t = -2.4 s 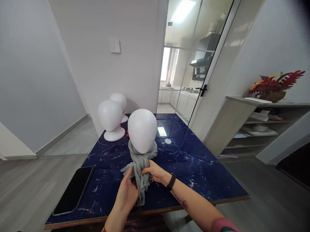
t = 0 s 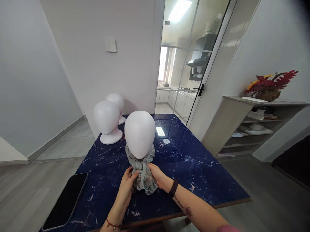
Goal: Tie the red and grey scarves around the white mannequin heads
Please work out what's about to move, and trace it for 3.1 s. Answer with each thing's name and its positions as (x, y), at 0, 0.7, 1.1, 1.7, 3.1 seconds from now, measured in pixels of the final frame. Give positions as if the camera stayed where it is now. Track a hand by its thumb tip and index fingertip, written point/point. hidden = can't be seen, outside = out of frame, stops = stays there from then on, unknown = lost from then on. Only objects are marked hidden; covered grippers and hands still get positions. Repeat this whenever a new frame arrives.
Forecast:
white mannequin head: (140, 133) (140, 133) (140, 133) (140, 133) (151, 128)
grey scarf: (142, 169) (137, 163) (138, 175) (140, 172) (140, 172)
left hand: (139, 170)/(134, 166) (116, 174)/(122, 167) (141, 176)/(143, 171) (126, 176)/(125, 166) (137, 155)/(136, 147)
right hand: (143, 161)/(140, 165) (147, 161)/(153, 154) (140, 171)/(142, 168) (156, 183)/(152, 172) (158, 148)/(159, 147)

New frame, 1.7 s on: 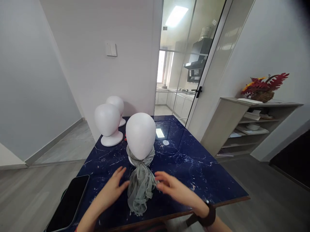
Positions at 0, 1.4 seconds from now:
white mannequin head: (140, 135) (152, 129)
left hand: (128, 176)/(127, 167) (138, 156)/(138, 148)
right hand: (157, 182)/(153, 172) (159, 149)/(159, 148)

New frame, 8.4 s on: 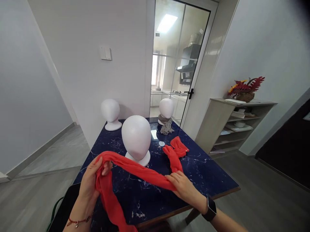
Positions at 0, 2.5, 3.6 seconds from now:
coral red scarf: (143, 173) (155, 155) (147, 164)
left hand: (105, 159)/(106, 168) (121, 155)/(125, 152) (134, 164)/(136, 160)
right hand: (172, 185)/(163, 175) (154, 150)/(152, 147) (145, 185)/(146, 169)

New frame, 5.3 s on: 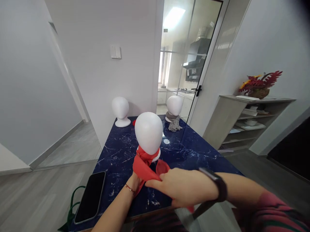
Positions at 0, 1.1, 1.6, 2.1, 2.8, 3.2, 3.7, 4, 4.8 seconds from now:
coral red scarf: (146, 166) (146, 159) (149, 159) (151, 163) (147, 168) (152, 168) (155, 162) (154, 162) (152, 164)
left hand: (140, 153)/(146, 150) (145, 152)/(147, 149) (147, 152)/(148, 153) (148, 154)/(149, 153) (141, 164)/(147, 162) (153, 164)/(156, 164) (156, 167)/(154, 164) (152, 164)/(146, 162) (153, 160)/(152, 159)

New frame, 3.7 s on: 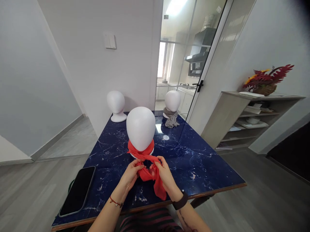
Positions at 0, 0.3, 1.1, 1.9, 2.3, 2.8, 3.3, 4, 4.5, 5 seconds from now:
left hand: (146, 164)/(144, 160) (141, 161)/(136, 158) (143, 157)/(143, 155) (143, 155)/(143, 157) (143, 153)/(144, 159) (145, 161)/(145, 154) (147, 162)/(144, 153) unknown
right hand: (154, 160)/(153, 161) (158, 169)/(156, 166) (147, 159)/(144, 157) (149, 151)/(146, 152) (150, 154)/(147, 152) (151, 155)/(154, 148) (153, 153)/(151, 153) (163, 129)/(162, 131) (143, 187)/(143, 186) (153, 149)/(156, 147)

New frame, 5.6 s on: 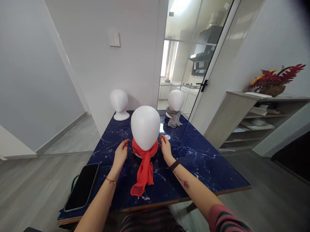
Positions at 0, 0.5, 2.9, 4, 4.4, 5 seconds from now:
white mannequin head: (145, 128) (145, 128) hidden hidden (192, 112) (192, 113)
left hand: (128, 146)/(131, 141) (138, 143)/(137, 138) (140, 146)/(141, 143) (139, 146)/(140, 144) stops
right hand: (162, 139)/(160, 136) (156, 138)/(153, 135) unknown

